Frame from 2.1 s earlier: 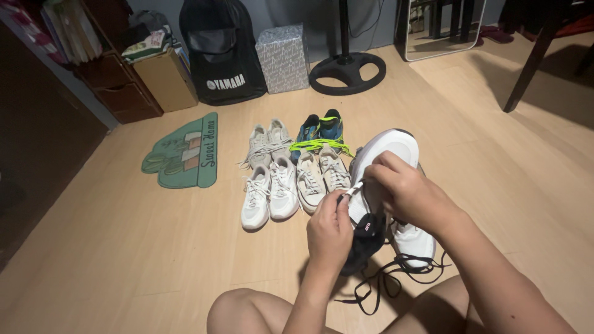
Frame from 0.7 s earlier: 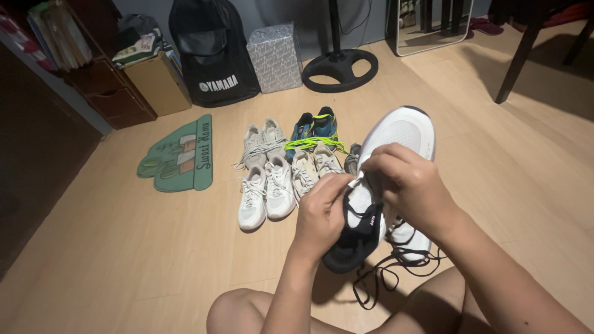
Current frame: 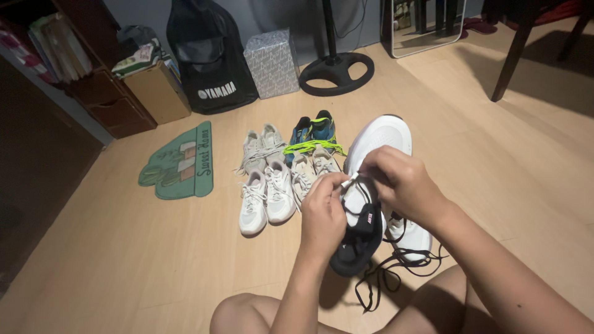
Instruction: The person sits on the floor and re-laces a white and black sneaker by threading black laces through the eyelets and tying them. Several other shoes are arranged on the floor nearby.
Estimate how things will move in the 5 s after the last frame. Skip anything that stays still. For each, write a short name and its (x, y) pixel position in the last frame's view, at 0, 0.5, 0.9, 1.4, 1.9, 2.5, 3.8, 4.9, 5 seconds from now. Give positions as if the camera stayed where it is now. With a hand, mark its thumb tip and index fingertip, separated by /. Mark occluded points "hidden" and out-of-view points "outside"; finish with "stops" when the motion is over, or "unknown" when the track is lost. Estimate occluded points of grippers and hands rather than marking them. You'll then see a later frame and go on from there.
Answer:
white and black sneaker: (369, 189) (371, 195) (372, 193) (369, 194) (328, 181) (324, 216) (327, 198) (339, 180) (340, 179)
black shoelace: (360, 192) (362, 195) (355, 202) (352, 203) (318, 221) (320, 205) (329, 194) (333, 177) (334, 176)
left hand: (333, 190)/(345, 178) (339, 189)/(349, 180) (337, 189)/(329, 176) (340, 192)/(325, 178) (308, 183)/(297, 177) (317, 221)/(315, 219) (316, 203)/(300, 206) (320, 187)/(317, 181) (321, 187)/(318, 181)
right hand: (372, 177)/(366, 168) (366, 176)/(366, 170) (362, 193)/(349, 180) (356, 194)/(354, 188) (358, 241)/(356, 248) (346, 216)/(352, 206) (345, 207)/(351, 207) (343, 182)/(345, 175) (344, 179)/(348, 172)

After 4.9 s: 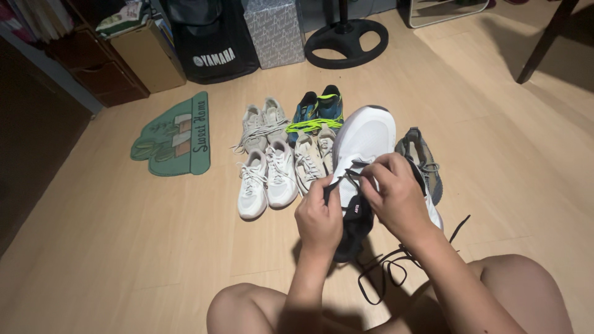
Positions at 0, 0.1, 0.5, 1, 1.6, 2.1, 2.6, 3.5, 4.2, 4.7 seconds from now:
white and black sneaker: (358, 178) (360, 179) (372, 188) (375, 195) (373, 204) (376, 207) (370, 191) (352, 198) (341, 212) (335, 222)
black shoelace: (351, 174) (353, 175) (358, 176) (367, 179) (367, 184) (366, 196) (360, 181) (353, 193) (357, 181) (355, 164)
left hand: (334, 185)/(331, 179) (337, 187)/(333, 180) (345, 188)/(343, 180) (351, 195)/(356, 179) (353, 199)/(357, 187) (356, 190)/(348, 189) (332, 184)/(325, 179) (342, 204)/(338, 199) (324, 205)/(320, 200) (354, 164)/(360, 163)
right hand: (363, 181)/(367, 174) (365, 179)/(371, 171) (368, 185)/(368, 173) (375, 186)/(377, 181) (374, 181)/(380, 184) (370, 183)/(373, 173) (370, 212)/(397, 158) (354, 205)/(355, 201) (397, 159)/(394, 169) (364, 149)/(364, 159)

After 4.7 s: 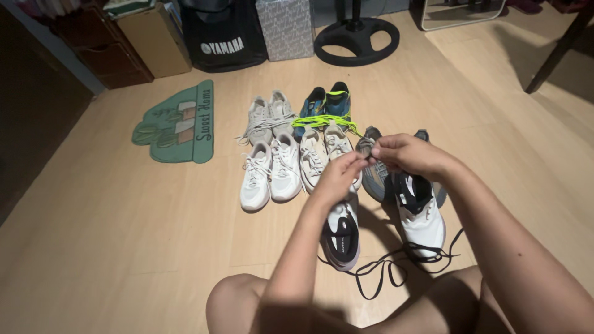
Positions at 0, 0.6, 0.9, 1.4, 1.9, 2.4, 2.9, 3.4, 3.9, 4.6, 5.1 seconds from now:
white and black sneaker: (342, 223) (342, 223) (341, 214) (349, 209) (365, 188) (382, 194) (384, 194) (392, 194) (385, 199) (376, 197) (370, 187)
black shoelace: (364, 165) (422, 118) (365, 206) (353, 191) (380, 182) (394, 188) (397, 191) (400, 191) (394, 195) (383, 196) (372, 187)
left hand: (363, 165)/(368, 165) (320, 166)/(316, 159) (366, 222)/(351, 212) (360, 224)/(352, 203) (370, 206)/(370, 197) (379, 220)/(385, 203) (378, 216)/(386, 202) (386, 217)/(391, 209) (389, 217)/(379, 201) (375, 213)/(365, 201) (367, 205)/(351, 189)
right hand: (375, 151)/(374, 160) (464, 110)/(457, 109) (395, 158)/(393, 161) (361, 190)/(361, 188) (389, 188)/(389, 182) (421, 203)/(408, 196) (411, 201)/(408, 196) (408, 205)/(409, 200) (419, 212)/(418, 205) (390, 222)/(396, 206) (377, 213)/(383, 192)

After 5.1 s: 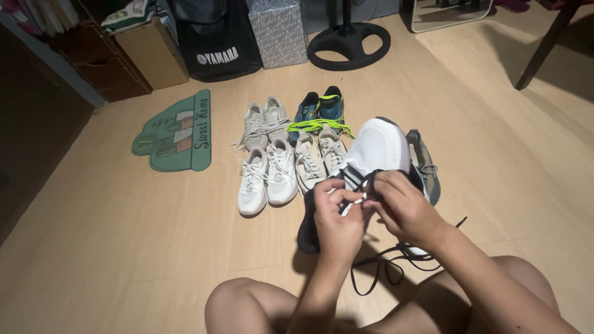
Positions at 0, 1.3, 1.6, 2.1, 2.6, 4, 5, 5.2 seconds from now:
white and black sneaker: (356, 180) (357, 180) (325, 174) (338, 193) (337, 193) (340, 191) (351, 153) (355, 149)
black shoelace: (362, 181) (354, 177) (343, 173) (396, 202) (337, 185) (344, 182) (357, 152) (354, 164)
left hand: (358, 199)/(342, 185) (341, 188)/(328, 178) (344, 176)/(333, 166) (359, 191)/(337, 178) (333, 205)/(322, 194) (334, 192)/(334, 191) (352, 180)/(353, 188) (356, 182)/(353, 189)
right hand: (367, 205)/(371, 186) (349, 215)/(349, 211) (420, 219)/(418, 226) (464, 200)/(463, 189) (351, 191)/(352, 189) (355, 189)/(361, 189) (380, 176)/(376, 176) (379, 201)/(375, 202)

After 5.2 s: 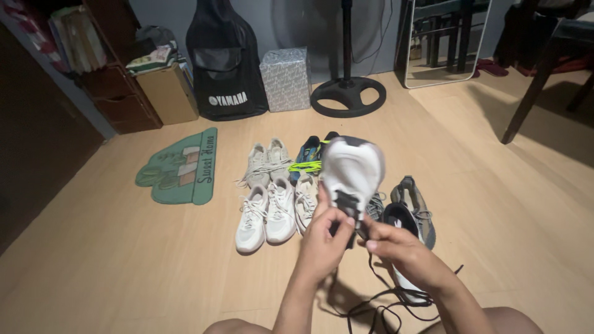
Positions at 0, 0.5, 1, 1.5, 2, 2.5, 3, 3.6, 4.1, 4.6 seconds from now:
white and black sneaker: (350, 190) (339, 218) (336, 236) (336, 236) (336, 236) (337, 230) (343, 196) (352, 193) stops
black shoelace: (349, 203) (343, 210) (359, 212) (372, 203) (345, 245) (338, 232) (348, 203) (353, 207) (352, 209) (357, 210)
left hand: (351, 219)/(348, 226) (330, 218)/(337, 212) (303, 214)/(312, 223) (375, 219)/(373, 230) (356, 272)/(357, 272) (322, 240)/(328, 235) (330, 221)/(339, 204) (352, 225)/(344, 204) (349, 225)/(340, 206) (337, 229)/(340, 205)
right hand: (372, 238)/(368, 239) (360, 217)/(353, 222) (401, 176)/(398, 181) (376, 172)/(373, 185) (352, 247)/(358, 261) (339, 247)/(348, 241) (358, 233)/(364, 234) (360, 240)/(360, 236) (363, 237)/(370, 223) (375, 228)/(379, 223)

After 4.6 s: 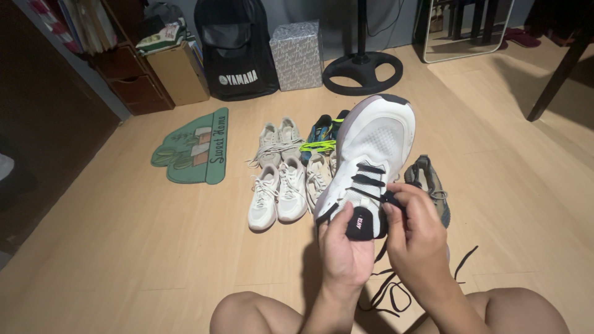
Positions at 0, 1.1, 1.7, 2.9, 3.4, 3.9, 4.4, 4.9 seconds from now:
white and black sneaker: (366, 171) (371, 172) (363, 168) (369, 180) (367, 180) (359, 182) (356, 180) (347, 197)
black shoelace: (369, 185) (370, 185) (367, 182) (370, 185) (376, 186) (377, 188) (373, 183) (356, 208)
left hand: (348, 204)/(351, 179) (356, 208)/(351, 178) (360, 208)/(351, 179) (341, 218)/(353, 183) (357, 218)/(358, 184) (366, 215)/(360, 183) (352, 216)/(353, 185) (342, 209)/(344, 194)
right hand: (389, 203)/(393, 198) (384, 209)/(397, 212) (385, 205)/(390, 202) (381, 206)/(387, 201) (389, 205)/(394, 197) (385, 200)/(389, 193) (382, 200)/(386, 194) (416, 183)/(410, 199)

